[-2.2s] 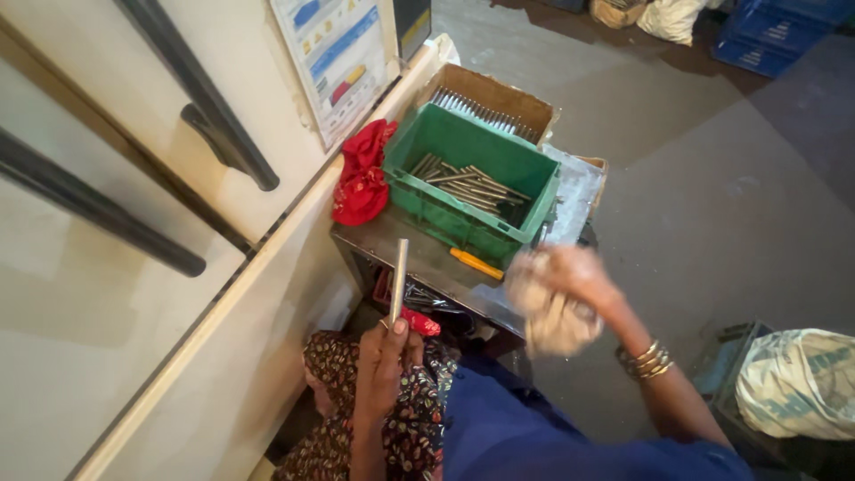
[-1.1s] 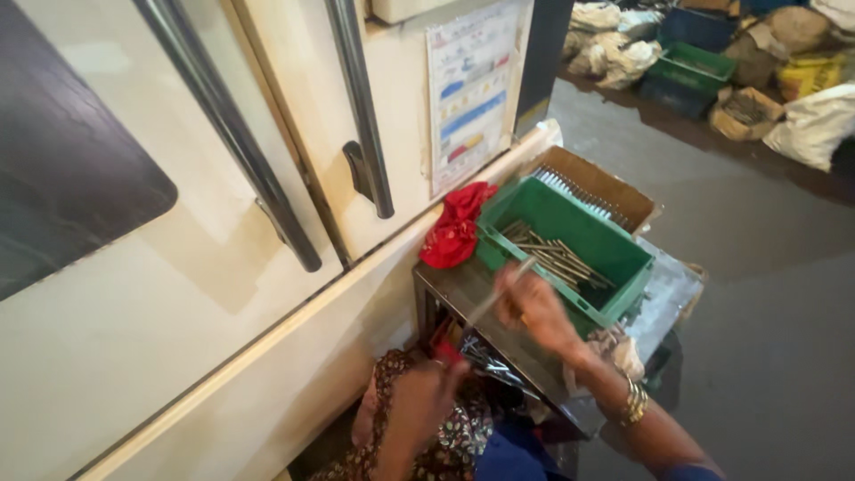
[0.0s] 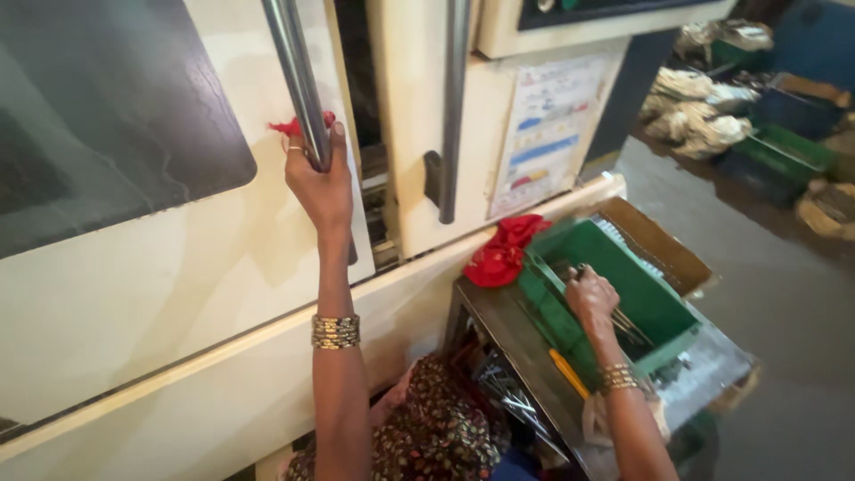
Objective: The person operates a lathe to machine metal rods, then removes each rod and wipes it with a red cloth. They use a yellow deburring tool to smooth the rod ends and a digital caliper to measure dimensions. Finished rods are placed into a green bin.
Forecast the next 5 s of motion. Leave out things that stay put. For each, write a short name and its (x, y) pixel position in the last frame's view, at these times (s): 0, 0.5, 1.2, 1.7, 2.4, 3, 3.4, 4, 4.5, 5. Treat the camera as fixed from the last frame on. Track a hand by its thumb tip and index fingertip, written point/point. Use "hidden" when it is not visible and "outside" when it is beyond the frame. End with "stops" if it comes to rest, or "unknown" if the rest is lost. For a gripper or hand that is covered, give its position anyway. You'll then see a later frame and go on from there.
metal rod: (574, 274) (579, 265) (236, 166) (189, 101) (168, 83) (131, 97) (126, 86) (142, 87) stops
metal rod: hidden hidden (159, 89) (159, 89) (151, 92) (154, 89) (157, 87) (169, 93) (232, 133) (530, 77)
lathe sliding door with window: (167, 194) outside outside outside outside outside outside outside outside outside
left hand: (336, 125)/(326, 117) (184, 159)/(175, 153) outside outside outside outside outside outside outside outside
right hand: (573, 270)/(581, 275) (572, 257)/(580, 263) (248, 158)/(242, 158) (200, 86)/(197, 97) (194, 69)/(175, 83) (168, 96)/(174, 100) (164, 104)/(163, 87) (177, 116)/(180, 105) (261, 126)/(253, 99) (524, 69)/(556, 14)

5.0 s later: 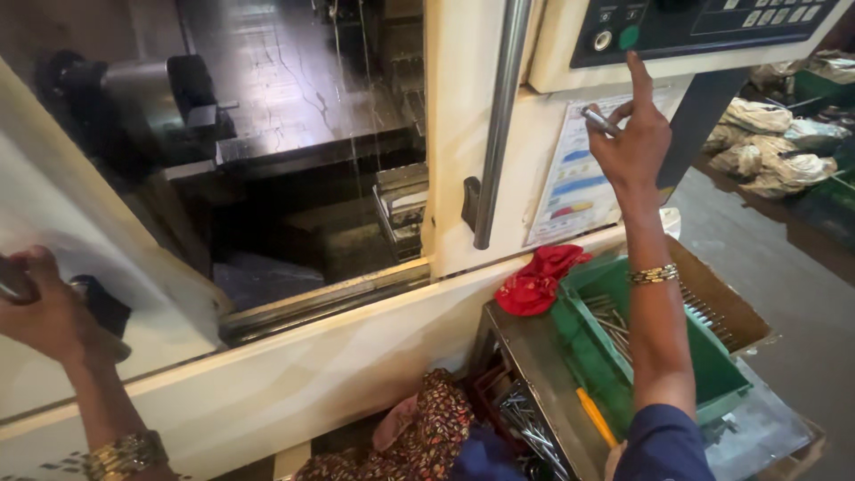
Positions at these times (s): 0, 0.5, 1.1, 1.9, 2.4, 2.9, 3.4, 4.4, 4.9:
metal rod: (603, 123) (604, 104) (545, 262) (521, 300) (520, 309) (522, 297) (520, 315) (503, 328) (494, 329)
lathe sliding door with window: (60, 267) (123, 235) (268, 203) (363, 164) (339, 229) stops
left hand: (39, 249)/(39, 268) (169, 234)/(149, 230) (344, 200)/(326, 184) (418, 183)/(394, 175) (469, 305)/(441, 285) (518, 327)/(498, 304) (535, 337)/(505, 314) (506, 333)/(495, 327) (499, 338)/(482, 318)
right hand: (592, 108)/(633, 58) (592, 109)/(641, 34) (537, 278)/(555, 272) (512, 309)/(514, 304) (516, 316)/(516, 306) (514, 308)/(509, 301) (511, 296)/(515, 321) (513, 338)/(508, 327) (515, 323)/(506, 313)

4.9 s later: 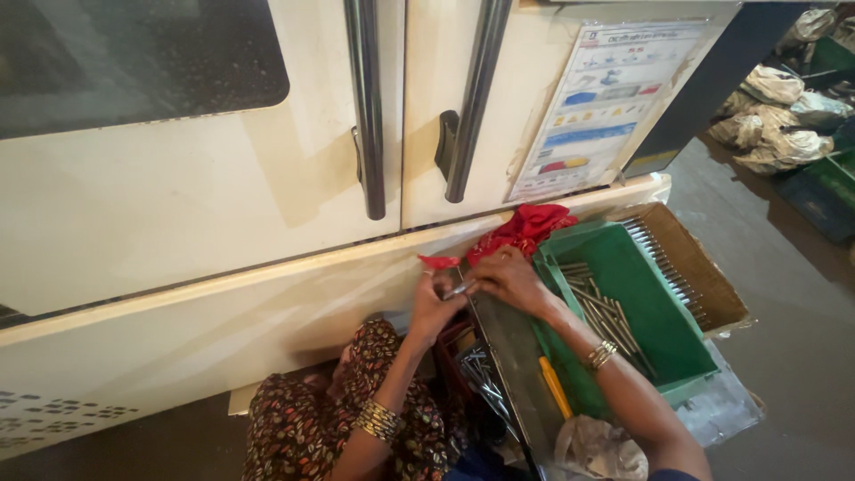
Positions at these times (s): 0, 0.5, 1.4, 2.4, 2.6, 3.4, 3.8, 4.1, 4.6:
metal rod: (457, 290) (453, 287) (468, 269) (485, 275) (486, 279) (465, 282) (473, 279) (465, 284) (459, 278)
left hand: (463, 299)/(448, 276) (465, 287)/(454, 276) (477, 288)/(468, 283) (485, 297)/(469, 282) (484, 304)/(456, 270) (462, 282)/(442, 260) (470, 290)/(446, 270) (459, 280)/(432, 254) (444, 265)/(406, 248)
right hand: (481, 286)/(473, 274) (475, 292)/(469, 284) (471, 286)/(464, 275) (485, 260)/(482, 270) (496, 257)/(488, 245) (493, 258)/(486, 262) (481, 269)/(468, 273) (469, 283)/(458, 279) (462, 300)/(470, 280)

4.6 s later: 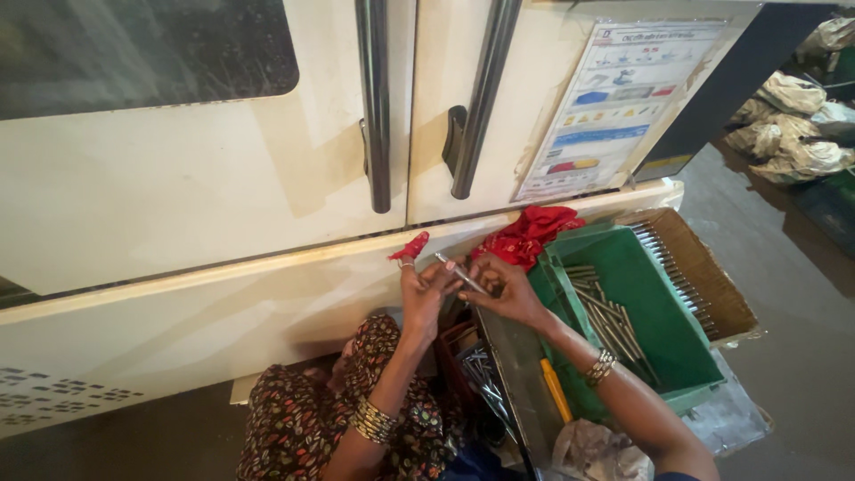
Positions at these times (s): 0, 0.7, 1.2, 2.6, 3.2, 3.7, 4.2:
metal rod: (462, 275) (467, 273) (469, 274) (463, 269) (444, 269) (471, 283) (481, 257)
left hand: (448, 261)/(411, 243) (456, 266)/(430, 251) (461, 268)/(448, 270) (465, 267)/(440, 236) (442, 257)/(411, 233) (473, 281)/(451, 267) (471, 281)/(440, 253)
right hand: (465, 297)/(473, 277) (471, 290)/(494, 290) (472, 289)/(486, 283) (466, 285)/(474, 270) (476, 275)/(469, 268) (485, 263)/(471, 260) (496, 248)/(482, 244)

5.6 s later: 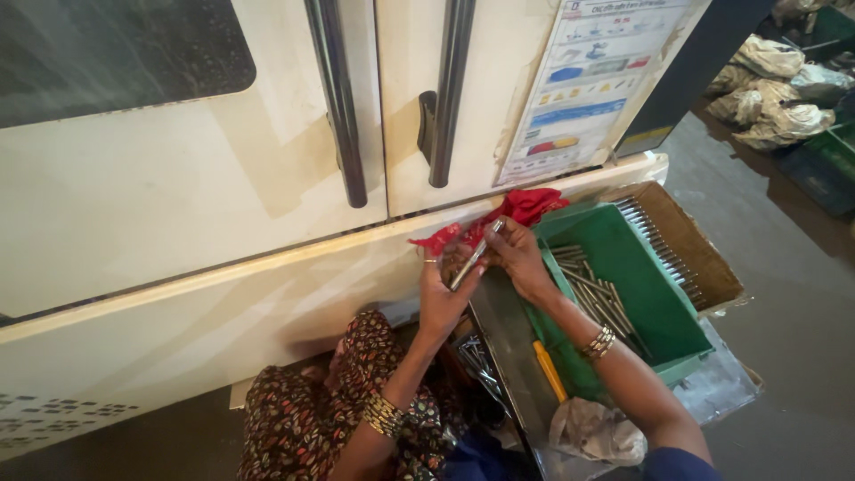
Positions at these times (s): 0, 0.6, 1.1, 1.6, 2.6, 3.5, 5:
metal rod: (474, 257) (474, 262) (469, 262) (475, 251) (474, 256) (481, 245) (464, 280)
left hand: (479, 270)/(459, 236) (478, 278)/(462, 250) (478, 282)/(457, 260) (470, 270)/(451, 250) (460, 267)/(439, 260) (460, 277)/(446, 267) (462, 278)/(449, 256)
right hand: (490, 232)/(487, 235) (484, 237)/(483, 241) (478, 241)/(481, 243) (479, 243)/(478, 242) (486, 237)/(482, 235) (497, 224)/(492, 224) (465, 281)/(464, 268)

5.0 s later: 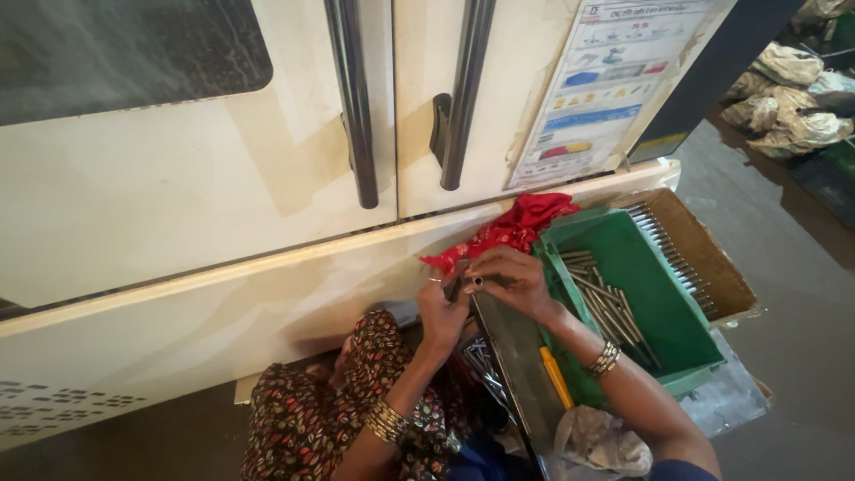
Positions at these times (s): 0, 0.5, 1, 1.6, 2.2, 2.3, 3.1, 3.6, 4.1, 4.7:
metal rod: (473, 283) (470, 278) (471, 270) (468, 271) (458, 292) (458, 291) (462, 287) (455, 272) (461, 278) (466, 287)
red cloth: (522, 224) (522, 224) (522, 224) (522, 224) (522, 224) (522, 224) (514, 240) (497, 238) (494, 254) (509, 238)
left hand: (470, 281)/(458, 259) (472, 277)/(456, 275) (474, 277)/(464, 263) (478, 276)/(455, 266) (472, 297)/(475, 300) (462, 311)/(464, 301) (478, 283)/(465, 287) (467, 272)/(449, 274) (475, 283)/(451, 263) (483, 287)/(459, 273)
right hand: (473, 284)/(473, 271) (472, 285)/(471, 265) (474, 278)/(471, 257) (474, 276)/(470, 258) (507, 234)/(497, 225) (502, 235)/(498, 224) (510, 261)/(505, 254) (518, 222)/(515, 228) (485, 258)/(473, 243) (474, 279)/(467, 270)

